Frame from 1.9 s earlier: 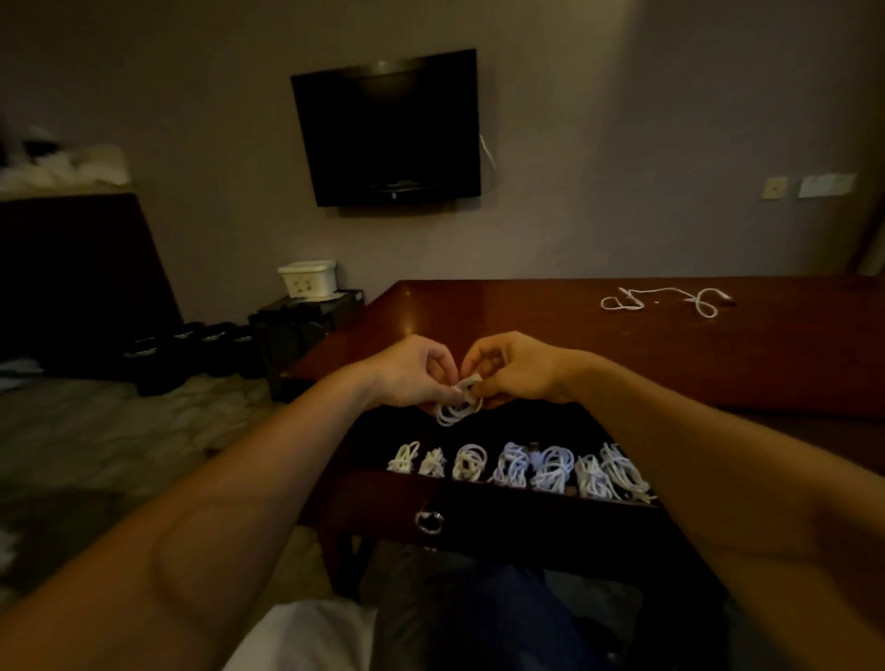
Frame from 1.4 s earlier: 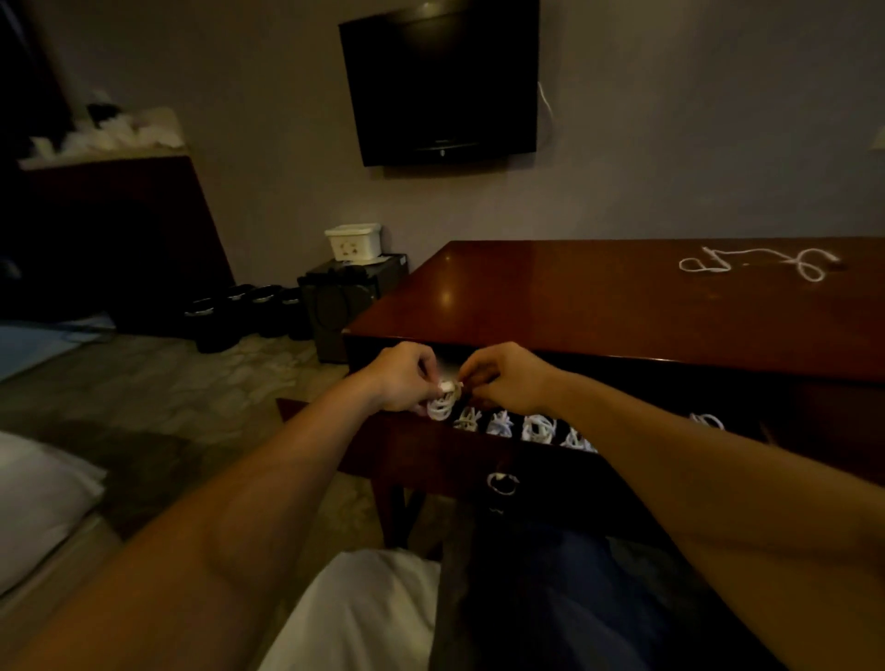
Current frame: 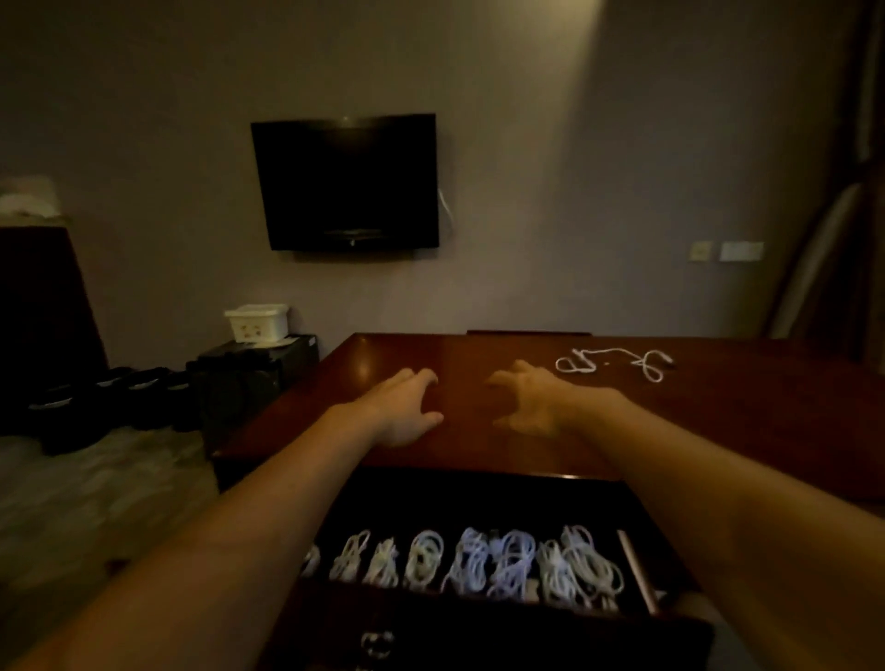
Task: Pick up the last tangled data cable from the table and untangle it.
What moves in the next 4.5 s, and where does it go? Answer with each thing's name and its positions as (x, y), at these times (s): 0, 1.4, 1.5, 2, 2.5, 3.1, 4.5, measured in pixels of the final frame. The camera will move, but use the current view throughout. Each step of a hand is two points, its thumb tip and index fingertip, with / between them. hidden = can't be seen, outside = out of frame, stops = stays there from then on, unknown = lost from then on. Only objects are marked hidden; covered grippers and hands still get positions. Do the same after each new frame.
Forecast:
white USB data cable: (615, 360) (615, 360) (615, 360) (570, 369) (561, 367) (551, 360) (573, 372)
left hand: (442, 413)/(436, 379) (598, 379)/(596, 353) (596, 379)/(588, 356) (560, 386)/(556, 373) (539, 383)/(534, 357) (531, 341)/(524, 346) (538, 350)/(544, 338)
right hand: (493, 424)/(485, 378) (611, 377)/(618, 367) (608, 377)/(613, 367) (573, 386)/(565, 370) (542, 367)/(542, 360) (556, 349)/(558, 339) (543, 341)/(539, 335)

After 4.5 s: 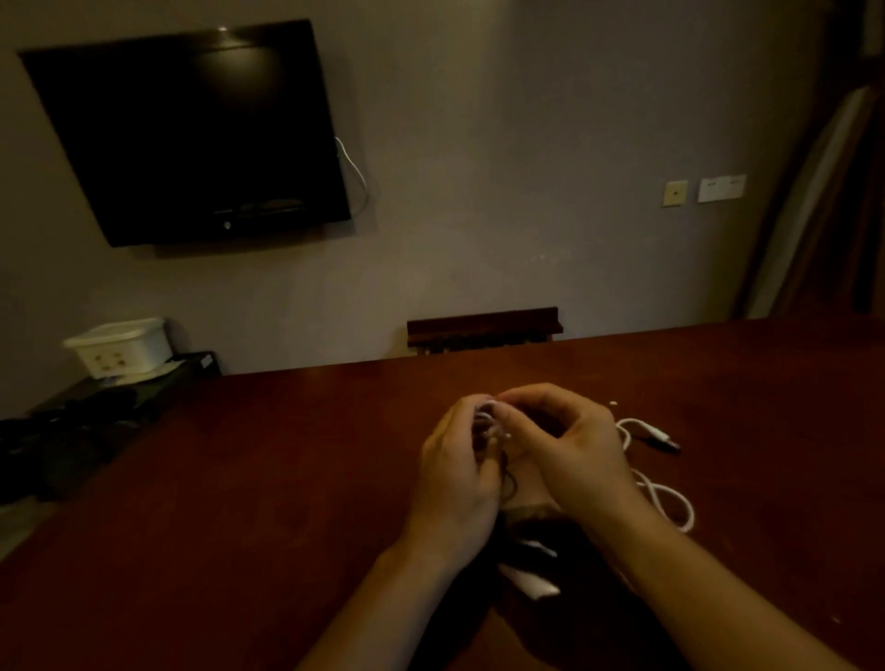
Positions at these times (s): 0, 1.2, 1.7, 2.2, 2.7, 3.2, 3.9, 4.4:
white USB data cable: (567, 450) (536, 432) (538, 440) (509, 441) (512, 429) (477, 415) (449, 435) (432, 450)
left hand: (497, 425)/(507, 400) (490, 421)/(497, 397) (481, 427)/(503, 418) (422, 415)/(448, 401) (504, 451)/(518, 466) (447, 406)/(471, 453) (407, 393)/(462, 389) (354, 387)/(394, 405)
right hand: (505, 411)/(496, 398) (504, 435)/(485, 393) (489, 427)/(477, 405) (510, 446)/(508, 434) (523, 421)/(526, 429) (512, 415)/(513, 414) (481, 446)/(476, 464) (457, 484)/(457, 487)

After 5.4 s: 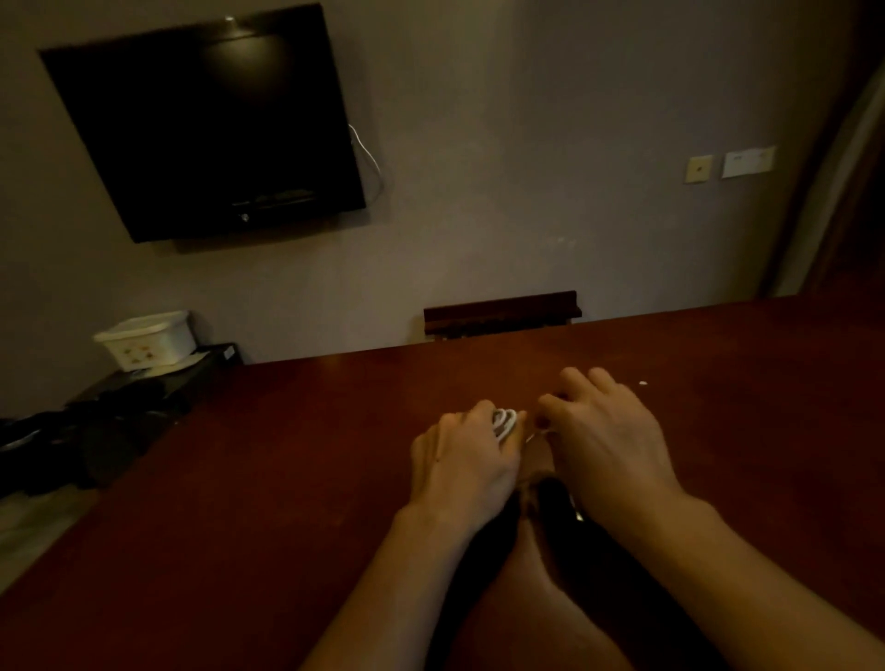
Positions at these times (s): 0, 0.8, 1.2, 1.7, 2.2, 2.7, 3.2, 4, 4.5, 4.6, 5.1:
white USB data cable: (505, 423) (499, 415) (505, 415) (478, 399) (459, 411) (441, 397) (467, 402) (469, 396) (469, 399) (472, 404) (428, 403)
left hand: (521, 410)/(500, 434) (481, 366)/(522, 429) (490, 374)/(515, 425) (452, 355)/(473, 406) (417, 362)/(472, 377) (444, 358)/(456, 395) (480, 360)/(495, 423) (456, 356)/(484, 410) (464, 362)/(498, 369) (462, 360)/(505, 367) (430, 356)/(438, 387)
right hand: (531, 442)/(519, 401) (543, 405)/(528, 385) (540, 412)/(528, 385) (496, 439)/(512, 368) (489, 441)/(484, 434) (514, 428)/(497, 397) (515, 407)/(506, 405) (517, 416)/(519, 403) (523, 416)/(515, 416) (510, 430)/(503, 429) (504, 458)/(488, 455)

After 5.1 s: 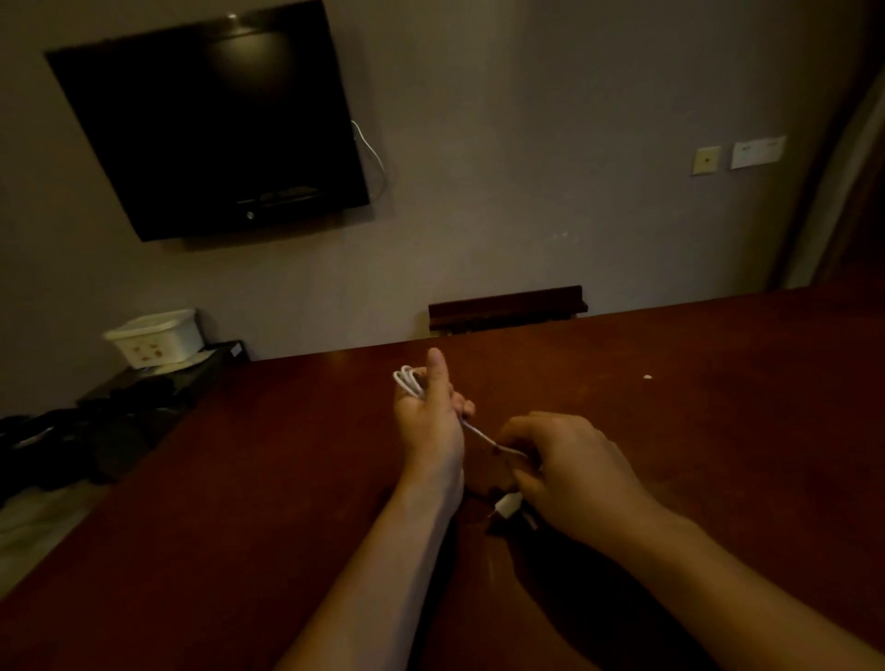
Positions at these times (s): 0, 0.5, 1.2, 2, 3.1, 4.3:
white USB data cable: (431, 397) (456, 395) (520, 404) (523, 430) (514, 404) (503, 401)
left hand: (433, 351)/(441, 381) (470, 354)/(491, 396) (507, 376)/(536, 434) (529, 403)/(533, 425) (491, 357)/(491, 377) (488, 372)/(481, 386)
right hand: (508, 452)/(491, 449) (526, 419)/(491, 407) (517, 410)/(517, 409) (538, 392)/(534, 400) (506, 431)/(474, 438) (506, 427)/(501, 405)

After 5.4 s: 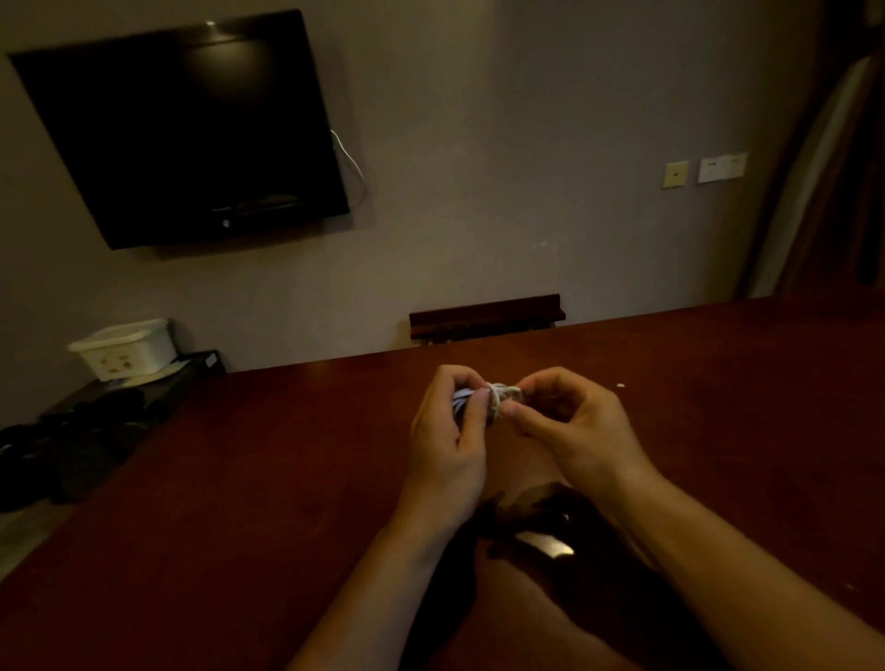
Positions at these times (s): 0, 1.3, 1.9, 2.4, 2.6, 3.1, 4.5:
white USB data cable: (485, 401) (492, 427) (505, 415) (510, 424) (511, 450) (461, 648) outside
left hand: (481, 390)/(488, 390) (517, 430)/(511, 402) (487, 400)/(508, 398) (517, 437)/(499, 428) (505, 465)/(488, 447) (448, 649)/(430, 608) outside
right hand: (506, 411)/(511, 394) (522, 412)/(521, 405) (513, 418)/(519, 373) (523, 427)/(519, 390) (527, 445)/(523, 416) (498, 634)/(476, 584) outside

